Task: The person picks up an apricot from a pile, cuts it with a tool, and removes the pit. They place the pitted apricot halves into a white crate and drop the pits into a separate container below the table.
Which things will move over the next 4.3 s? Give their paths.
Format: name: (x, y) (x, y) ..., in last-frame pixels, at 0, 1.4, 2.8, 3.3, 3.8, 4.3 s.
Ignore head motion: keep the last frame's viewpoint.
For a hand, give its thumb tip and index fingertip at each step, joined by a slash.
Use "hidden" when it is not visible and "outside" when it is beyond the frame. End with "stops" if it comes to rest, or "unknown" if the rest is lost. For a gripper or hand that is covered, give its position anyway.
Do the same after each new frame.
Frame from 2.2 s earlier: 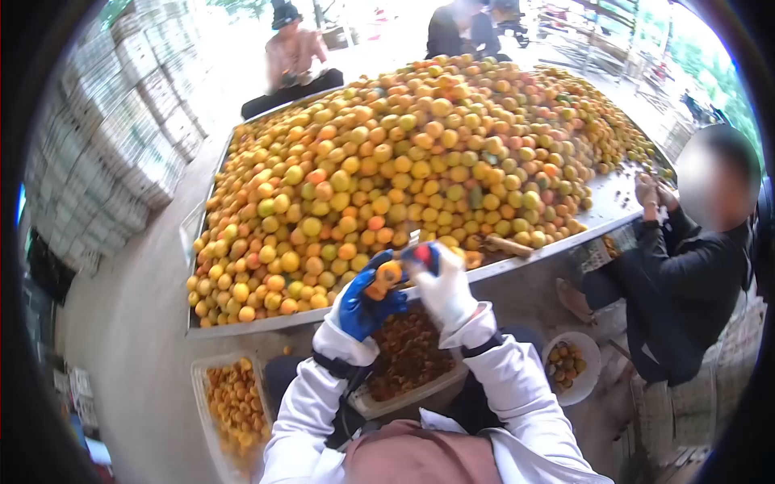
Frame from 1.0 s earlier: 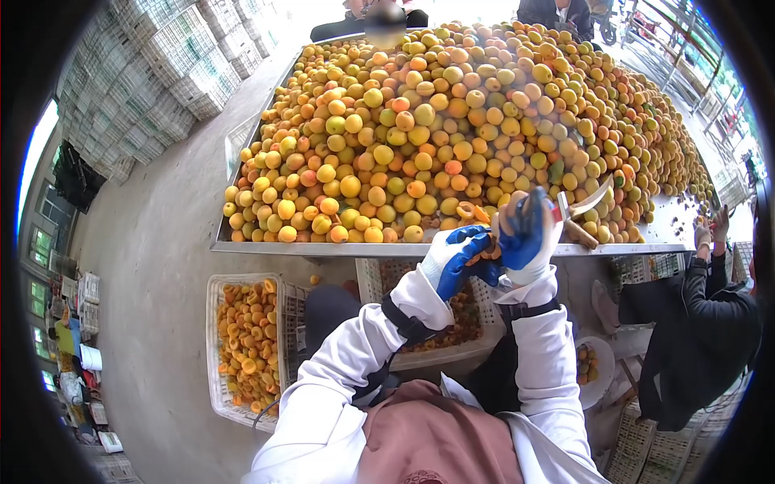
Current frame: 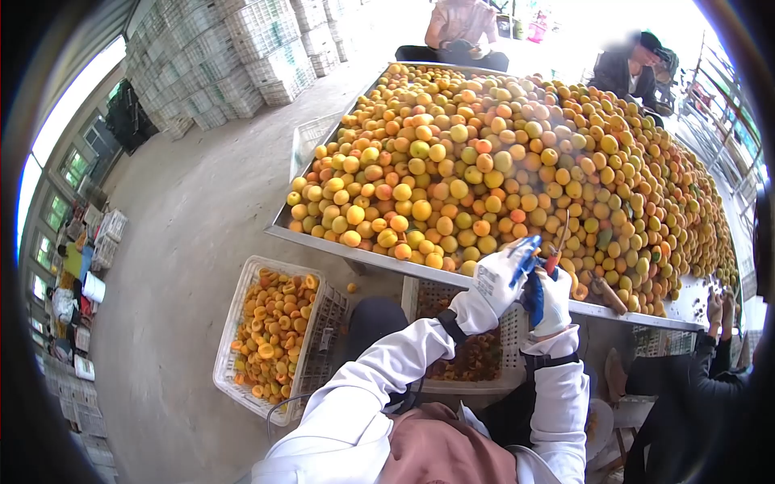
curved knife with red handle: (558, 250) (574, 255) (531, 274) stops
left hand: (527, 264)/(535, 238) (426, 218)/(426, 193) (530, 261)/(524, 215) (529, 250)/(533, 237) (525, 237)/(533, 238) (530, 240)/(538, 246)
right hand: (534, 265)/(529, 268) (570, 277)/(579, 268) (523, 293)/(519, 287) (519, 285)/(515, 282) stops

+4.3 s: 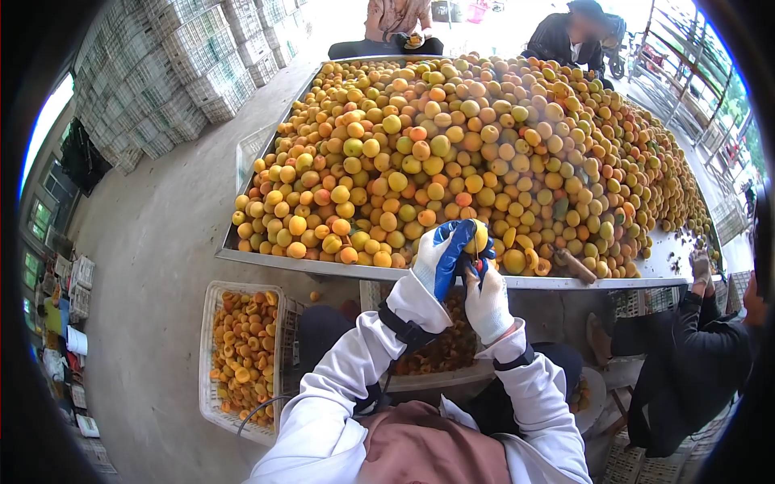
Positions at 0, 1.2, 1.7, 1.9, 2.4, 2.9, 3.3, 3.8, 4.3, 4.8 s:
curved knife with red handle: (477, 254) (467, 243) (509, 232) (499, 233) (519, 231) (565, 241) (512, 249) (545, 246) (497, 264) (514, 251)
yellow apricot: (476, 237) (473, 237) (481, 253) (479, 263) (478, 251) (499, 271) (408, 279) hidden hidden hidden
left hand: (470, 227)/(482, 231) (464, 228)/(478, 239) (486, 260)/(481, 231) (489, 266)/(488, 246) (443, 218)/(475, 234) (480, 219)/(492, 230) (400, 259)/(424, 262) (314, 249)/(302, 225) (412, 188)/(393, 167) (434, 188)/(431, 174)
right hand: (470, 271)/(469, 265) (467, 263)/(455, 274) (504, 239)/(490, 236) (493, 249)/(481, 251) (509, 250)/(497, 246) (529, 248)/(548, 228) (484, 268)/(503, 241) (538, 257)/(536, 247) (492, 270)/(497, 264) (509, 269)/(510, 259)

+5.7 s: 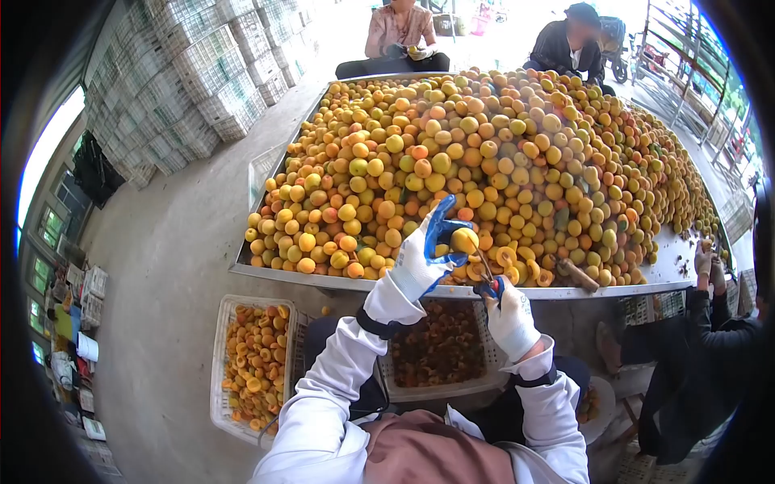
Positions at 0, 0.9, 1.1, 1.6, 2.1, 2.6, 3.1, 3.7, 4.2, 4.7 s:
curved knife with red handle: (489, 273) (483, 267) (480, 276) (479, 274) (483, 275) (477, 275) (475, 265) (517, 245) (514, 248) (529, 245)
yellow apricot: (464, 241) (479, 256) (477, 250) (471, 252) (486, 251) (479, 254) (480, 250) (493, 263) (489, 267) (461, 240)
left hand: (467, 259)/(453, 202) (473, 249)/(488, 254) (479, 251)/(485, 239) (480, 271)/(466, 207) (472, 246)/(491, 241) (485, 258)/(482, 228) (483, 250)/(491, 248) (498, 272)/(506, 236) (499, 286)/(497, 242) (447, 228)/(471, 228)
right hand: (487, 295)/(488, 287) (475, 283)/(464, 285) (477, 279)/(470, 277) (473, 286)/(470, 290) (479, 288)/(483, 282) (473, 289)/(470, 290) (467, 285)/(457, 283) (499, 255)/(495, 255) (496, 262)/(490, 262) (510, 250)/(503, 250)

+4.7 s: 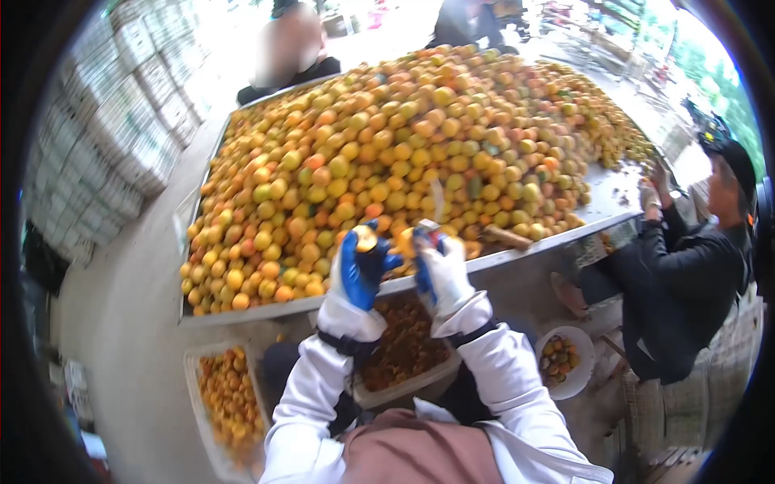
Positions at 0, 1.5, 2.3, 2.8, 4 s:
curved knife with red handle: (436, 224) (483, 213) (505, 214) (473, 216) (407, 255)
left hand: (347, 231)/(374, 224) (424, 237)/(407, 206) (294, 291)/(292, 273) (260, 311)/(255, 292) (374, 252)/(379, 226)
right hand: (416, 235)/(411, 236) (467, 221)/(463, 222) (493, 220)/(484, 221) (463, 226)/(455, 219) (404, 275)/(406, 276)

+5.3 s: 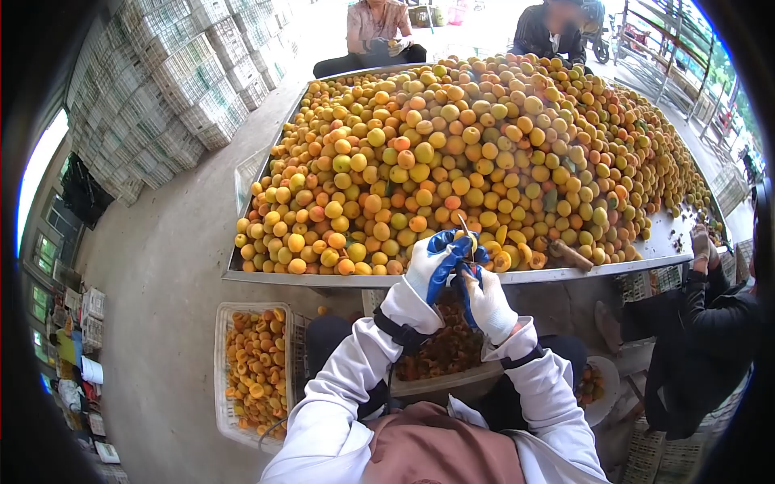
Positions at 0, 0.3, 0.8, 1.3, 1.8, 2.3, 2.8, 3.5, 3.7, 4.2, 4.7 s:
curved knife with red handle: (472, 255) (476, 255) (474, 261) (465, 264) (470, 263) (500, 242) (504, 235) (503, 236) (476, 250) (492, 256) (502, 257)
yellow apricot: (465, 243) (469, 237) (465, 230) (458, 237) (462, 246) (455, 232) (481, 249) (481, 244) (450, 262) hidden hidden
left hand: (464, 238)/(473, 239) (468, 243)/(472, 222) (469, 246)/(447, 190) (457, 236)/(470, 232) (472, 251)/(470, 242) (449, 228)/(463, 227) (472, 257)/(476, 247) (479, 263)/(482, 232) (446, 273)/(449, 251) (224, 340)/(212, 333) (335, 353)/(331, 339)
right hand: (466, 272)/(459, 270) (467, 270)/(459, 274) (463, 273)/(456, 278) (462, 278)/(461, 274) (458, 276)/(451, 281) (478, 254)/(480, 244) (489, 244)/(479, 246) (495, 242)/(485, 255) (470, 263)/(463, 282) (483, 262)/(480, 250) (491, 264)/(489, 267)

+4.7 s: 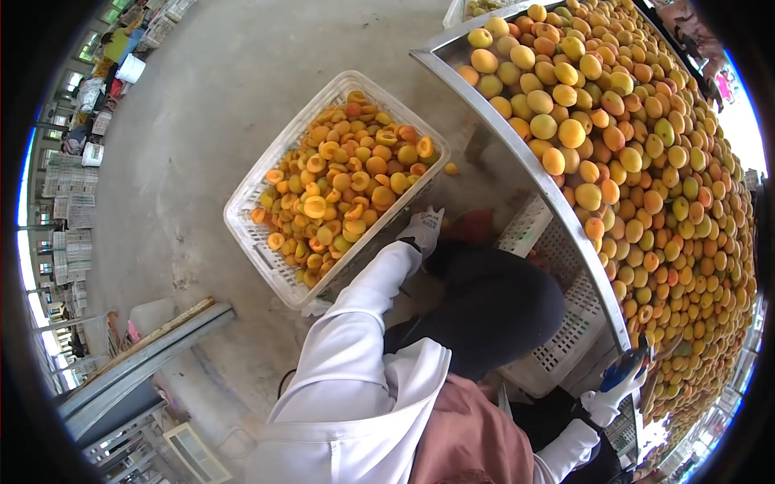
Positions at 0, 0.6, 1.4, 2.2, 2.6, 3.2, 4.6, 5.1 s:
left hand: (434, 232)/(441, 213) (465, 195)/(464, 174) (458, 208)/(454, 197) (462, 220)/(470, 203) (449, 228)/(457, 211) (426, 230)/(424, 208) (417, 272)/(413, 250) (375, 163)/(367, 144)

